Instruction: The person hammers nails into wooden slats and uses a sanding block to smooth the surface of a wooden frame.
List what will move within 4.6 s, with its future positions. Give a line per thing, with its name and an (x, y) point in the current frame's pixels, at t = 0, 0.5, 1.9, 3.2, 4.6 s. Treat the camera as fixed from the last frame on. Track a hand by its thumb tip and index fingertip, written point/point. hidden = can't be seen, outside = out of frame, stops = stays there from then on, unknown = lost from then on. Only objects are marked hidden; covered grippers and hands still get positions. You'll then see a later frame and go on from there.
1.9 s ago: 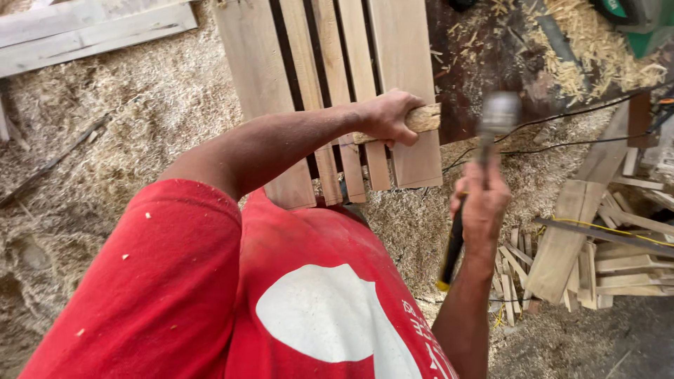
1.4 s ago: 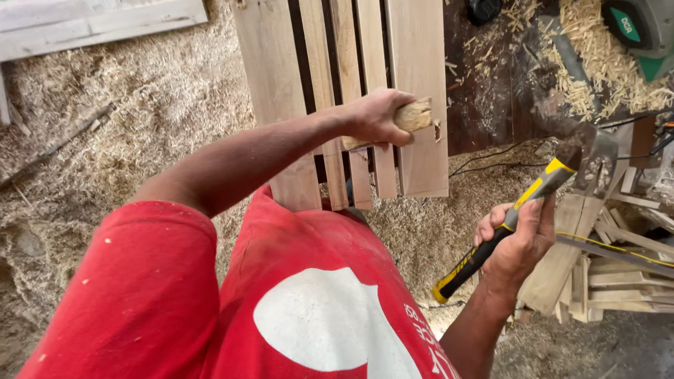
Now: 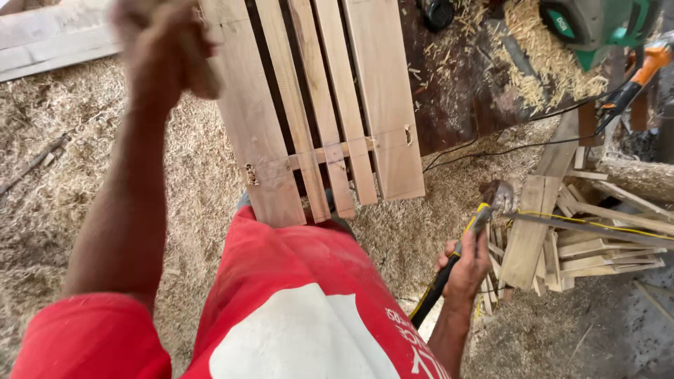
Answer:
claw hammer with yellow and black handle: (469, 237) (426, 206) (469, 176) (474, 188) (482, 130)
small wooden block: (187, 55) (280, 83) (378, 119) (122, 107) (506, 56)
left hand: (183, 6)/outside (303, 90)/(291, 68) (389, 130)/(393, 122) (108, 69)/(65, 62) (411, 145)/(398, 127)
right hand: (471, 228)/(474, 214) (431, 201)/(432, 177) (467, 165)/(480, 142) (463, 183)/(472, 162) outside

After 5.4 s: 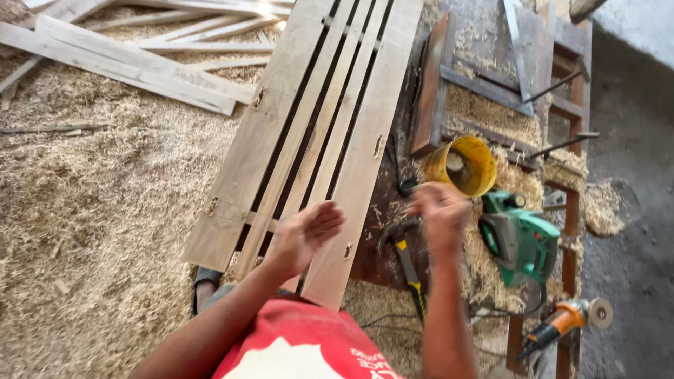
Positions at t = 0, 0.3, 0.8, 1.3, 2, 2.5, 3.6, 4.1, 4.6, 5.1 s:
claw hammer with yellow and black handle: (406, 263) (406, 263) (406, 263) (406, 263) (385, 278) (310, 257) (296, 261) (306, 255) (316, 261) (312, 258)
left hand: (313, 207)/(332, 205) (321, 236)/(336, 247) (297, 274)/(309, 271) (297, 246)/(300, 251) (281, 222)/(276, 221) (280, 228)/(275, 224) (273, 260)/(255, 254) (275, 258)/(258, 252) (276, 281)/(290, 266) (298, 281)/(314, 265)
right hand: (422, 192)/(418, 189) (306, 247)/(309, 246) (312, 265)/(325, 270) (367, 271)/(370, 280) (371, 290)/(371, 294) (306, 278)/(321, 256) (299, 278)/(311, 277) (308, 281)/(318, 280) (291, 292)/(305, 293) (295, 287)/(308, 282)

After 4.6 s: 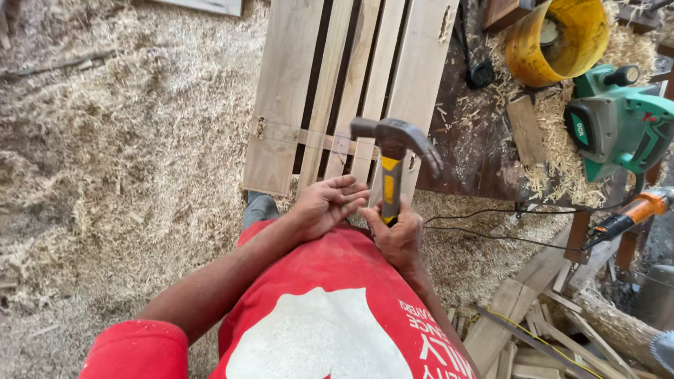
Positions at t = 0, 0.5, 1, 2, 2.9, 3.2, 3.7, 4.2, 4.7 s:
claw hammer with yellow and black handle: (391, 174) (383, 171) (414, 176) (372, 170) (396, 160) (420, 174) (402, 172) (411, 181) (410, 180)
left hand: (342, 198)/(353, 181) (367, 196)/(381, 178) (362, 192)/(371, 177) (361, 172)/(379, 178) (369, 202)/(373, 192) (337, 147)/(334, 146) (350, 143)/(345, 141) (342, 153)/(332, 142) (341, 156)/(326, 153)
right hand: (365, 208)/(379, 208) (367, 203)/(380, 196) (390, 204)/(400, 201) (366, 202)/(376, 195) (376, 188)/(388, 190) (396, 195)/(405, 202) (395, 196)/(401, 191) (400, 199)/(405, 191) (390, 197)/(391, 203)

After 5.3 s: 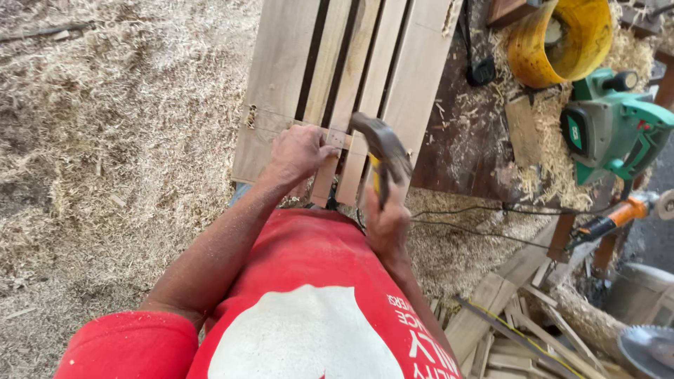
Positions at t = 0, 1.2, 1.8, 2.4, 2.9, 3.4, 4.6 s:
claw hammer with yellow and black handle: (380, 168) (388, 170) (406, 185) (409, 190) (399, 187) (398, 182) (390, 177)
left hand: (337, 151)/(323, 147) (355, 186)/(364, 164) (376, 207)/(378, 203) (364, 143)/(358, 142) (363, 149)/(357, 147) (362, 151)/(357, 148) (337, 143)/(345, 104)
right hand: (370, 188)/(379, 185) (361, 202)/(375, 197) (386, 210)/(391, 205) (393, 206)/(394, 206) (395, 208)/(414, 181) (394, 203)/(413, 176) (388, 202)/(402, 179)

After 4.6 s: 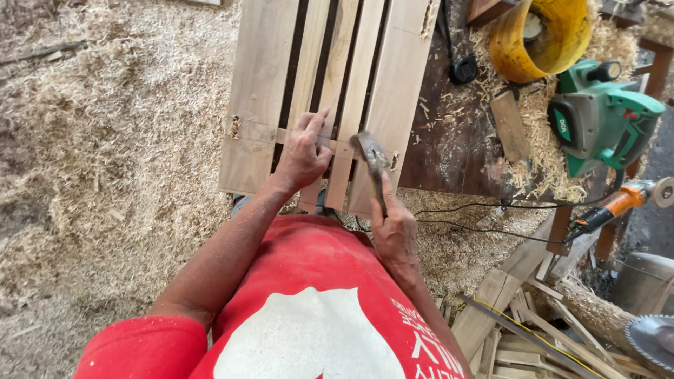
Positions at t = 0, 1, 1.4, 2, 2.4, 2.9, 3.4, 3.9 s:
claw hammer with yellow and black handle: (376, 177) (462, 201) (453, 199) (462, 204) (445, 193) (370, 185) (365, 183) (352, 173)
left hand: (319, 146)/(324, 107) (532, 22)/(540, 19) (527, 23)/(528, 19) (457, 40)/(454, 44) (361, 196)/(361, 203) (343, 214)/(344, 221) (347, 215)/(350, 208) (329, 200)/(336, 187)
right hand: (375, 202)/(388, 177) (457, 218)/(471, 205) (447, 217)/(462, 201) (457, 221)/(474, 204) (418, 214)/(426, 210) (353, 214)/(358, 206) (356, 212)/(358, 205) (348, 198)/(351, 203)

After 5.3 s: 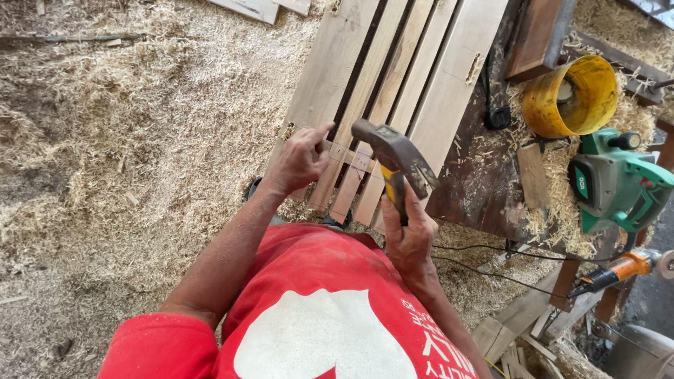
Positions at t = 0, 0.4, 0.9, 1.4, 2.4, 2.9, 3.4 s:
claw hammer with yellow and black handle: (395, 184) (406, 197) (369, 182) (374, 191) (480, 303) (462, 283) (293, 168)
small wooden block: (533, 176) (533, 176) (533, 176) (533, 176) (536, 183) (474, 162) (154, 111)
left hand: (324, 152)/(331, 125) (314, 159)/(317, 116) (317, 160)/(319, 122) (323, 163)/(328, 127) (528, 174)/(545, 168) (475, 182)/(463, 160) (153, 86)/(183, 91)
right hand: (384, 201)/(396, 175) (385, 206)/(398, 183) (369, 197)/(377, 174) (378, 203)/(376, 171) (470, 274)/(471, 269) (451, 258)/(452, 258) (285, 164)/(293, 165)

